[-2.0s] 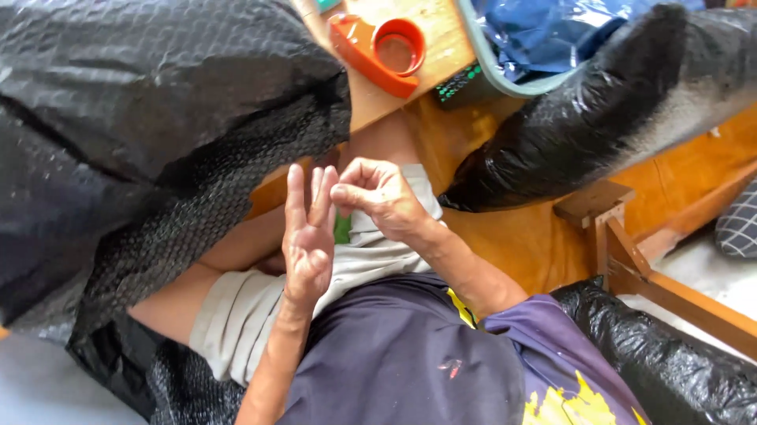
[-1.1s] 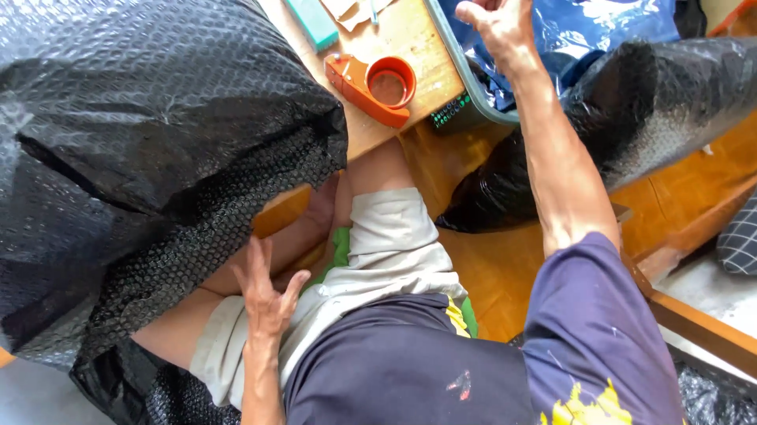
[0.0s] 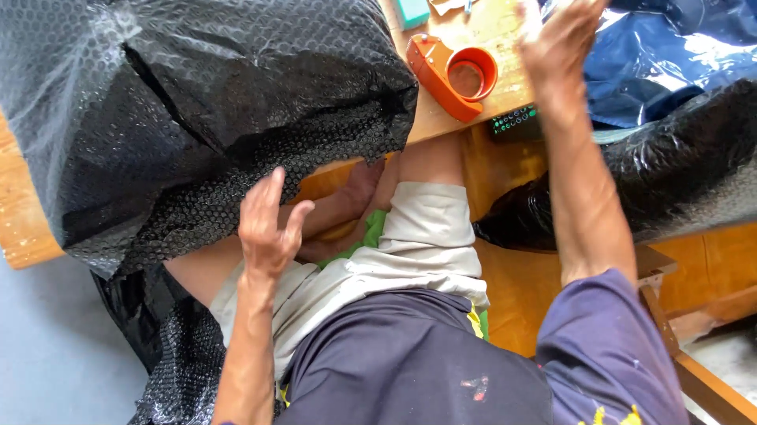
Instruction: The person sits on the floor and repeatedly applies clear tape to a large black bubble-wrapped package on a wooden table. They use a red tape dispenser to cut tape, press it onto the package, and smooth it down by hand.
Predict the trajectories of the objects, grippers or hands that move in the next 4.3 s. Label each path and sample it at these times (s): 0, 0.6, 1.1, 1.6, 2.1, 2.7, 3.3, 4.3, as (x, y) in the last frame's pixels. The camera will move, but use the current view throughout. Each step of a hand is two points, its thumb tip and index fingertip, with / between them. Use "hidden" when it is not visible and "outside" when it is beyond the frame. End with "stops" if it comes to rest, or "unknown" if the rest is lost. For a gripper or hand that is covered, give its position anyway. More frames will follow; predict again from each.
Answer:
large black bubble-wrapped package: (189, 100) (181, 98) (182, 106) (183, 106) (178, 109) (188, 120) (203, 117) (192, 112)
left hand: (311, 204)/(277, 173) (306, 129)/(300, 111) (315, 136)/(303, 112) (325, 145)/(308, 121) (291, 90)/(294, 95) (229, 133)/(221, 116) (224, 156)/(220, 161) (229, 156)/(229, 158)
right hand: (516, 5)/outside (324, 141)/(327, 115) (337, 161)/(337, 144) (339, 147)/(344, 151) (335, 140)/(340, 148) (336, 139)/(339, 146) (312, 162)/(319, 151) (333, 150)/(332, 148)

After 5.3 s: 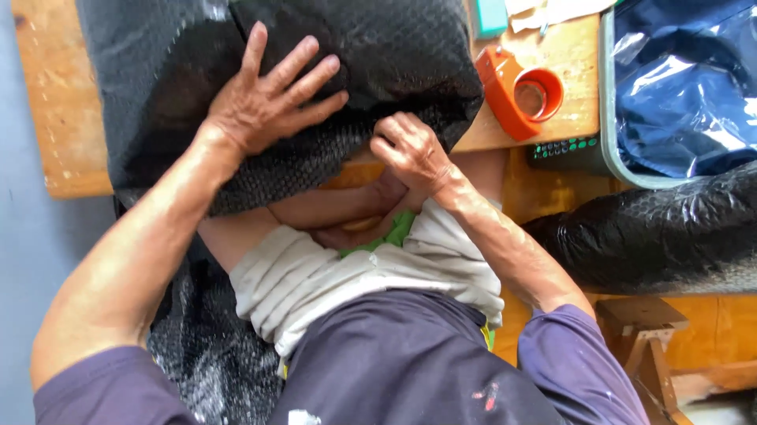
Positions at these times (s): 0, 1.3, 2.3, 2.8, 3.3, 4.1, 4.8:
large black bubble-wrapped package: (272, 77) (261, 62) (256, 39) (274, 19) (267, 33) (252, 75) (254, 75)
piece of clear tape: hidden hidden hidden hidden hidden (385, 126) (366, 103)
left hand: (314, 89)/(348, 89) (371, 75)/(363, 94) (364, 82)/(357, 99) (370, 87)/(363, 85) (370, 88)/(362, 85) (359, 96)/(359, 104) (358, 88)/(358, 87)
right hand: (381, 128)/(382, 142) (388, 118)/(375, 118) (379, 80)/(380, 73) (638, 2)/(636, 13) (650, 36)/(677, 27) (375, 154)/(396, 109) (359, 134)/(382, 93)

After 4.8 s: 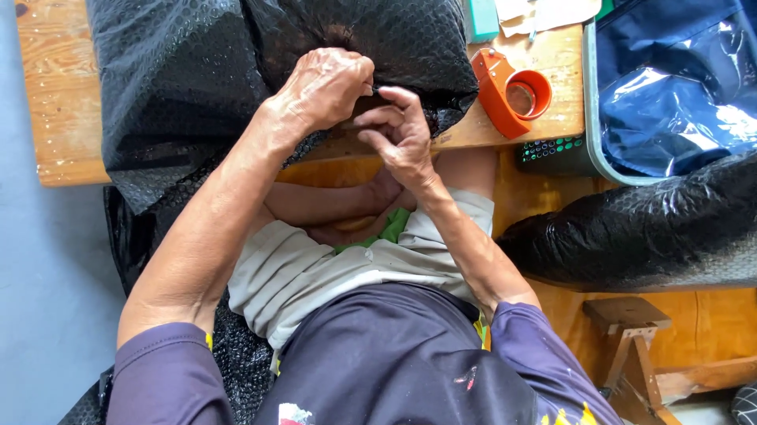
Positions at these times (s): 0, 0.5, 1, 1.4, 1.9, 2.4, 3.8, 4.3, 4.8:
large black bubble-wrapped package: (266, 71) (268, 67) (272, 68) (271, 69) (272, 70) (275, 66) (266, 54) (269, 57) (274, 50)
piece of clear tape: (373, 100) (392, 100) (384, 90) (375, 92) (368, 86) (375, 79) (374, 89) (371, 97) (370, 77)
left hand: (363, 88)/(364, 87) (367, 98)/(364, 109) (362, 85)/(361, 85) (348, 84)/(364, 81) (346, 80)/(362, 81) (356, 86)/(362, 82) (365, 93)/(363, 91) (358, 104)/(358, 65) (368, 84)/(348, 56)
right hand: (364, 130)/(388, 90) (391, 120)/(410, 72) (380, 111)/(410, 54) (371, 102)/(409, 50) (369, 87)/(412, 45) (372, 92)/(428, 48) (379, 84)/(397, 55) (382, 91)/(400, 72) (377, 79)/(407, 55)

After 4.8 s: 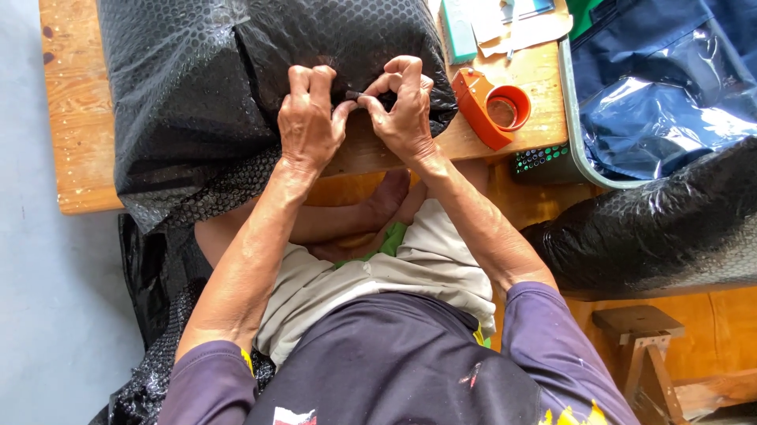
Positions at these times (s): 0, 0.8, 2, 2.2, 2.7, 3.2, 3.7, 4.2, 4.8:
left hand: (354, 103)/(334, 78) (349, 80)/(324, 75) (347, 88)/(322, 74) (346, 87)/(322, 75) (341, 100)/(323, 71) (347, 84)/(322, 75) (352, 95)/(356, 90) (398, 97)/(397, 104) (393, 98)/(410, 99)
right hand: (362, 97)/(385, 74) (360, 75)/(396, 49) (373, 74)/(389, 48) (353, 95)/(387, 47) (372, 97)/(387, 48) (359, 87)/(388, 48) (444, 101)/(438, 91) (441, 108)/(442, 107) (423, 121)/(432, 108)

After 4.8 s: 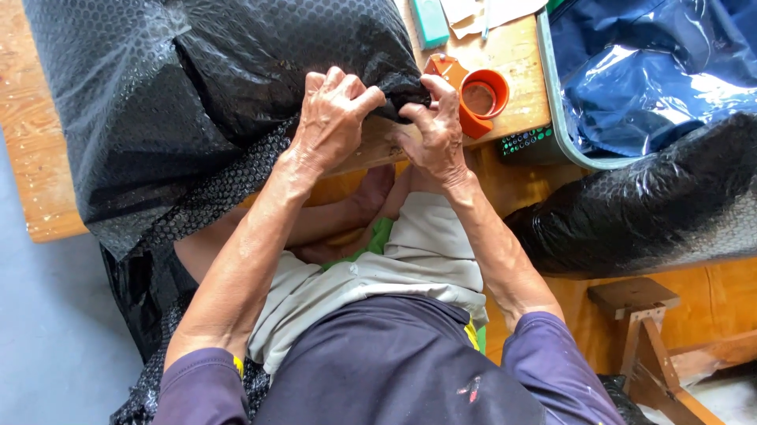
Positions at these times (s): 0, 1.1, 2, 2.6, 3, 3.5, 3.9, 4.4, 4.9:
large black bubble-wrapped package: (219, 94) (211, 83) (215, 76) (213, 76) (209, 80) (210, 88) (225, 94) (225, 104) (234, 101)
left hand: (359, 98)/(376, 99) (368, 106)/(375, 107) (377, 107)/(380, 116) (379, 110)/(379, 107) (372, 105)/(380, 104) (380, 95)/(384, 89) (287, 162)/(257, 142) (230, 166)/(234, 160) (253, 177)/(259, 170)
right hand: (394, 119)/(402, 105) (400, 111)/(402, 101) (399, 111)/(412, 109) (387, 107)/(412, 88) (398, 88)/(406, 70) (401, 100)/(403, 99) (399, 90)/(406, 93) (280, 156)/(264, 149) (279, 142)/(275, 153)

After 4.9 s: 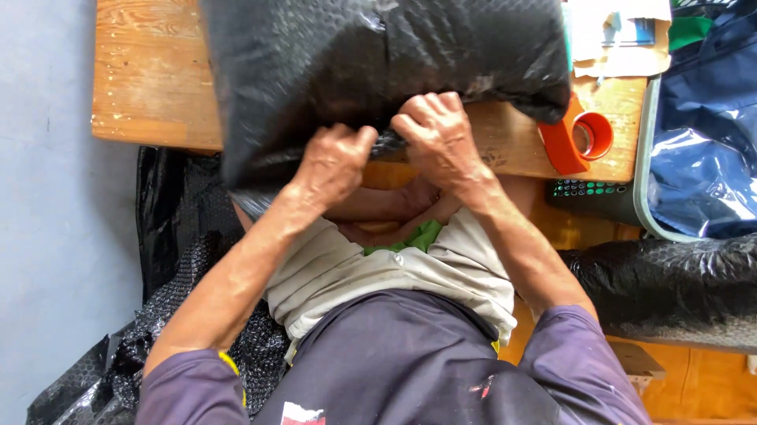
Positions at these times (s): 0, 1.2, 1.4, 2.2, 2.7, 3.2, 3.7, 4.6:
left hand: (351, 143)/(361, 139) (329, 155)/(331, 142) (355, 168)/(336, 146) (350, 131)/(357, 133) (354, 147)/(349, 136) (374, 152)/(349, 133) (355, 113)/(340, 107) (351, 122)/(334, 123)
right hand: (407, 120)/(398, 128) (391, 109)/(384, 119) (378, 119)/(380, 129) (387, 118)/(384, 132) (375, 120)/(378, 124) (362, 100)/(375, 108) (382, 68)/(389, 41) (393, 97)/(408, 19)

